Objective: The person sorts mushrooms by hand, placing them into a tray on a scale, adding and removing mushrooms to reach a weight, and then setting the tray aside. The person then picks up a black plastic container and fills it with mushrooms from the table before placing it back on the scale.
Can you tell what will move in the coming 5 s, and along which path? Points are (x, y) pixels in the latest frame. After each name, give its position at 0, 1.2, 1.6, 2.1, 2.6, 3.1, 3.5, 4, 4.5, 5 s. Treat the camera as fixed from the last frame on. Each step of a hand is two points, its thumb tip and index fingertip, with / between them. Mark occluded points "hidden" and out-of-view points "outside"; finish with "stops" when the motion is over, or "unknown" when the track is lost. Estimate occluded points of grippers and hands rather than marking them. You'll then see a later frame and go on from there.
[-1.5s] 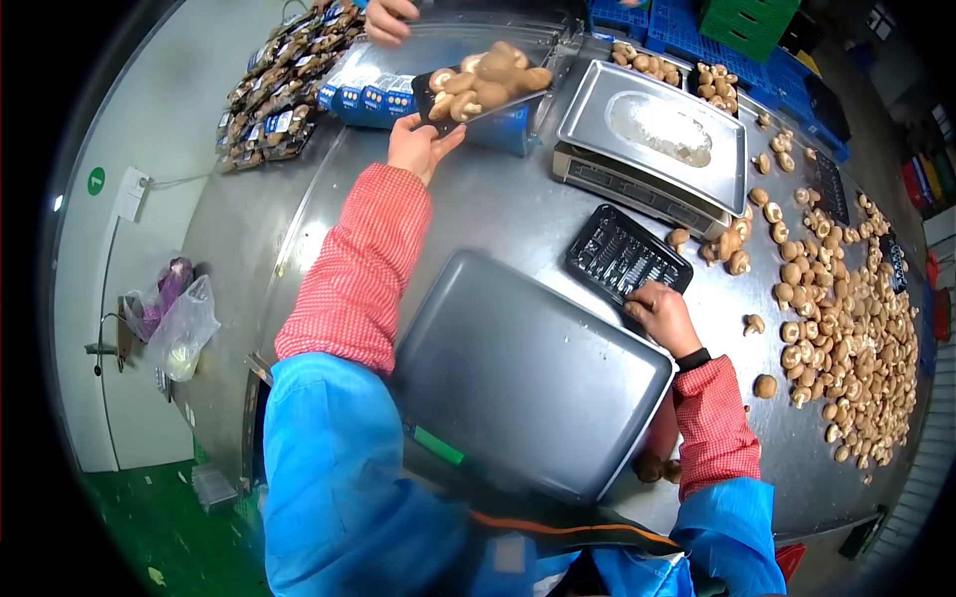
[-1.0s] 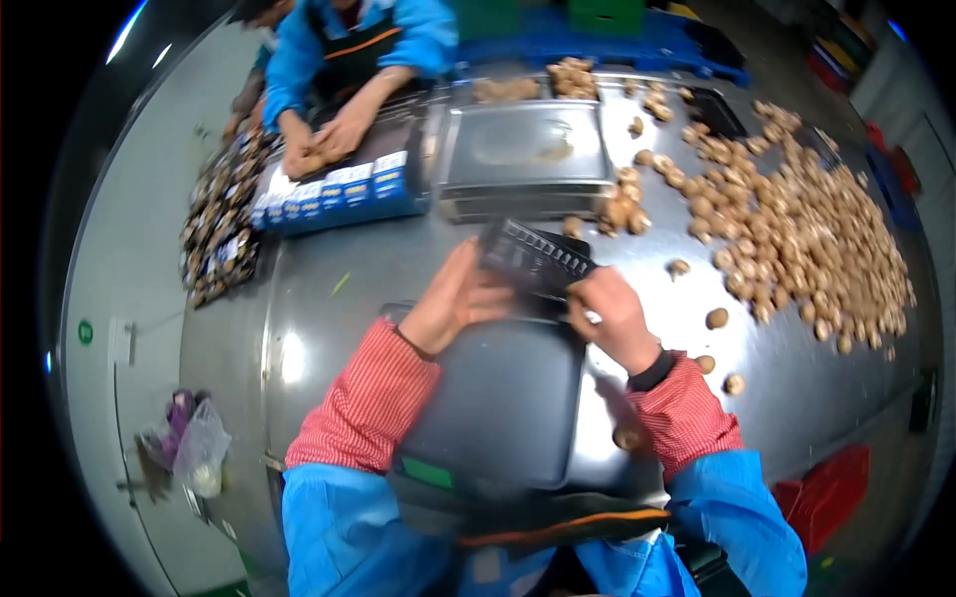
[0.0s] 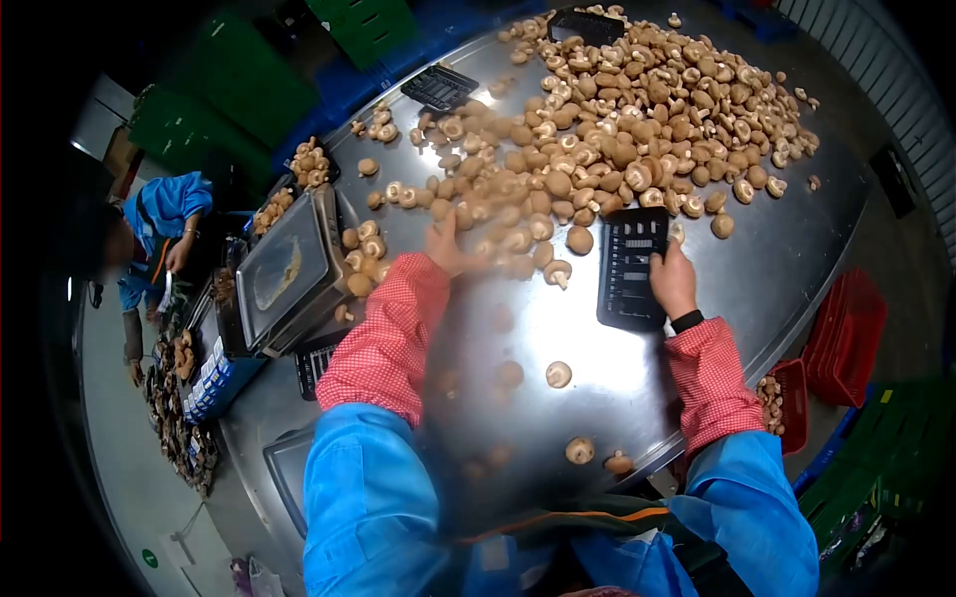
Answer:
black plastic tray: (633, 269) (655, 282) (626, 254) (616, 306) (536, 396) (377, 462) (333, 477) (327, 481) stops
handful of brown mushrooms: hidden (578, 281) (581, 264) (630, 303) (527, 392) (368, 456) (329, 472) (324, 484) stops
handful of brown mushrooms: hidden hidden hidden hidden hidden (544, 468) (444, 461) (306, 498) stops
brown mushroom: hidden hidden hidden hidden hidden hidden (434, 390) (434, 390) (370, 427) (306, 462)
brown mushroom: hidden hidden hidden hidden hidden hidden hidden (360, 450) (360, 450) (385, 431)
left hand: (488, 269)/(450, 207) (577, 330)/(565, 244) (591, 307)/(566, 237) (640, 339)/(606, 267) (511, 372)/(490, 341) (343, 440)/(340, 415) (309, 463)/(301, 438) (275, 495)/(277, 473) (301, 512)/(279, 494) (318, 505)/(281, 486)
right hand: (655, 254)/(666, 242) (677, 267)/(686, 253) (641, 237)/(644, 219) (652, 283)/(628, 282) (563, 386)/(550, 363) (523, 494)/(535, 443) (439, 483)/(426, 463) (322, 521)/(286, 507) (390, 413)/(380, 377) (317, 472)/(287, 442)

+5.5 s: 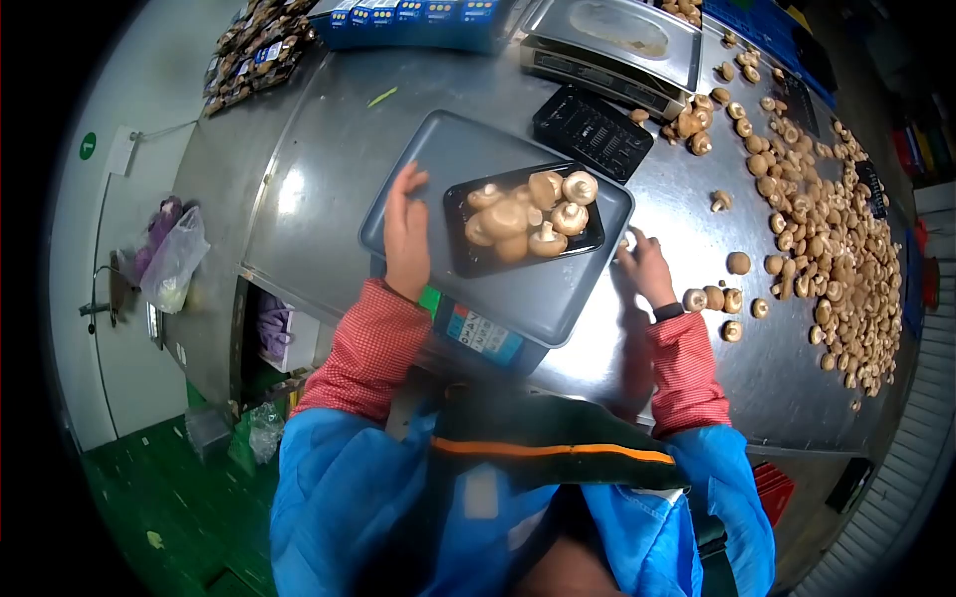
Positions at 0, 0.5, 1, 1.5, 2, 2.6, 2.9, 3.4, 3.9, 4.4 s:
black plastic tray: (524, 218) (524, 218) (524, 218) (512, 216) (487, 179) outside outside outside outside hidden
black plastic tray: (593, 131) (593, 131) (593, 131) (593, 131) (593, 131) (593, 130) (630, 109) (717, 295) (791, 343) (794, 298)
handful of brown mushrooms: (514, 218) (514, 218) (514, 218) (503, 213) (476, 176) outside outside outside outside hidden
handful of brown mushrooms: (506, 218) (506, 218) (506, 218) (500, 209) (469, 179) hidden hidden hidden hidden hidden
brown mushroom: (580, 188) (580, 188) (580, 188) (572, 182) (556, 169) hidden hidden hidden hidden hidden
brown mushroom: (627, 242) (629, 231) (573, 231) (574, 231) (533, 214) outside hidden hidden hidden hidden
handful of brown mushrooms: hidden hidden hidden hidden hidden hidden hidden hidden (785, 233) (796, 267)
left hand: (420, 201)/(413, 164) (451, 215)/(434, 170) (441, 201)/(428, 163) (447, 255)/(432, 247) (415, 207)/(417, 185) (419, 24)/(407, 25) (495, 31)/(502, 44) (705, 256)/(718, 246) (780, 205)/(760, 153) (786, 278)/(807, 232)
right hand: (621, 246)/(632, 230) (621, 235)/(645, 219) (622, 234)/(629, 217) (641, 219)/(637, 216) (595, 164)/(605, 162) (596, 159)/(604, 160) (646, 146)/(654, 146) (745, 311)/(779, 298) (809, 356)/(814, 355) (813, 303)/(818, 299)

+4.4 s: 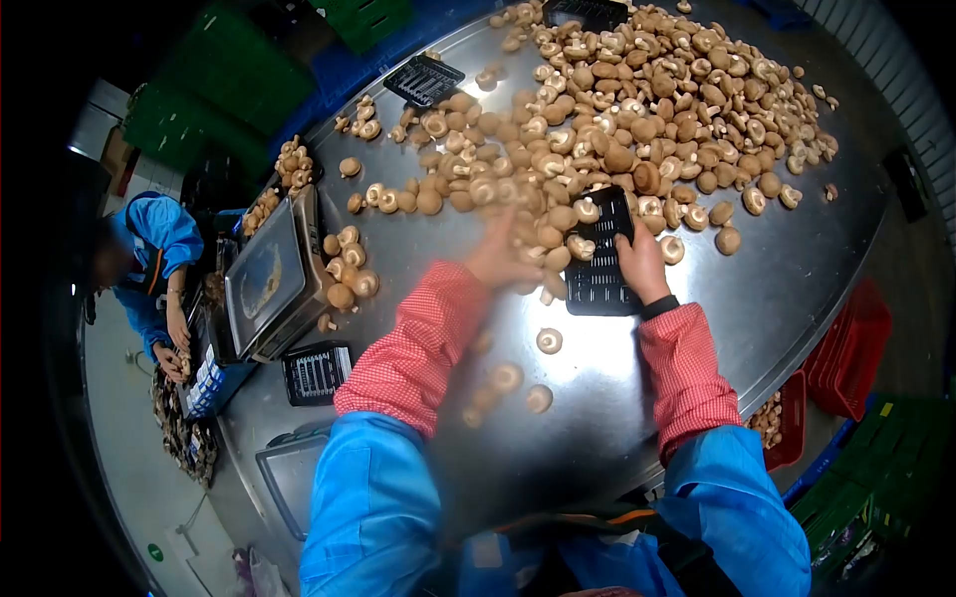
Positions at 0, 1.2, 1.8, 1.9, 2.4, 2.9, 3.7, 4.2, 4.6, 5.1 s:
black plastic tray: (602, 251) (461, 449) (308, 501) (307, 500) (294, 514) (294, 514) (294, 514) (294, 514) (294, 514) (304, 497)
handful of brown mushrooms: (553, 239) (447, 457) (298, 509) (296, 507) (279, 530) (279, 530) (279, 530) (279, 530) (279, 530) (293, 504)
brown mushroom: hidden (582, 358) (582, 358) (484, 397) (296, 506) (295, 504) (295, 504) (295, 504) (295, 504) (317, 493)
brown mushroom: hidden hidden hidden hidden hidden (375, 437) (316, 497) (321, 491) (324, 495) (349, 491)
left hand: (541, 278)/(516, 198) (410, 433)/(421, 406) (290, 488)/(296, 468) (295, 488)/(293, 466) (298, 516)/(268, 490) (273, 521)/(262, 506) (308, 508)/(275, 488) (314, 503)/(289, 485) (294, 523)/(272, 511) (306, 517)/(299, 505)
right hand: (618, 234)/(624, 218) (495, 438)/(486, 409) (439, 430)/(436, 407) (467, 407)/(477, 387) (321, 494)/(306, 482) (386, 447)/(380, 420) (330, 496)/(306, 487) (333, 491)/(322, 487) (328, 481)/(308, 473) (326, 407)/(328, 397)

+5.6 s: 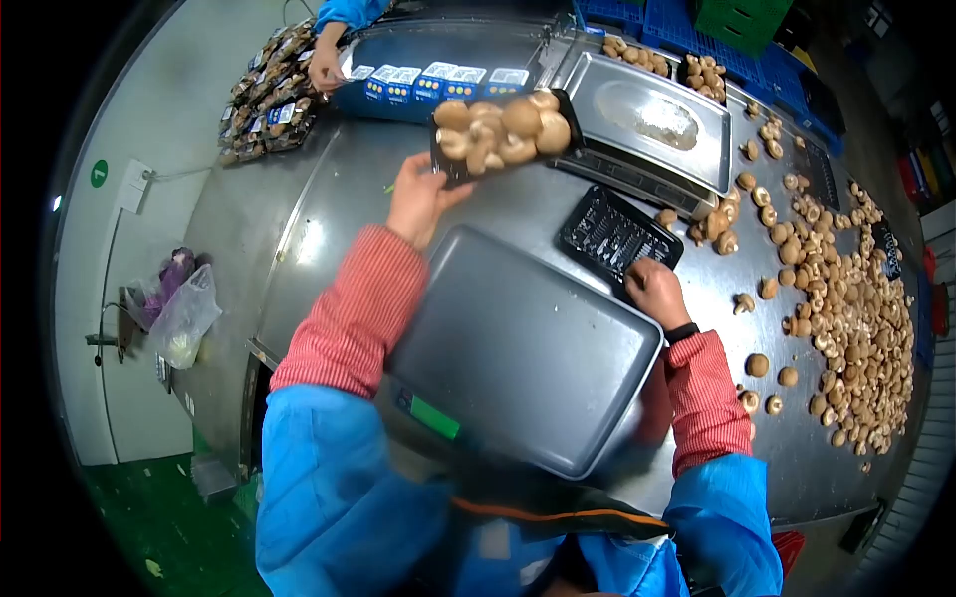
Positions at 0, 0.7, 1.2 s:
black plastic tray: (503, 134) (470, 65) (470, 65)
black plastic tray: (620, 242) (664, 248) (735, 439)
handful of brown mushrooms: (496, 131) (465, 63) (465, 63)
left hand: (443, 173)/(438, 157) (596, 202)/(594, 201) (762, 412)/(769, 392)
right hand: (629, 278)/(635, 277) (692, 314)/(698, 313) (763, 439)/(771, 416)

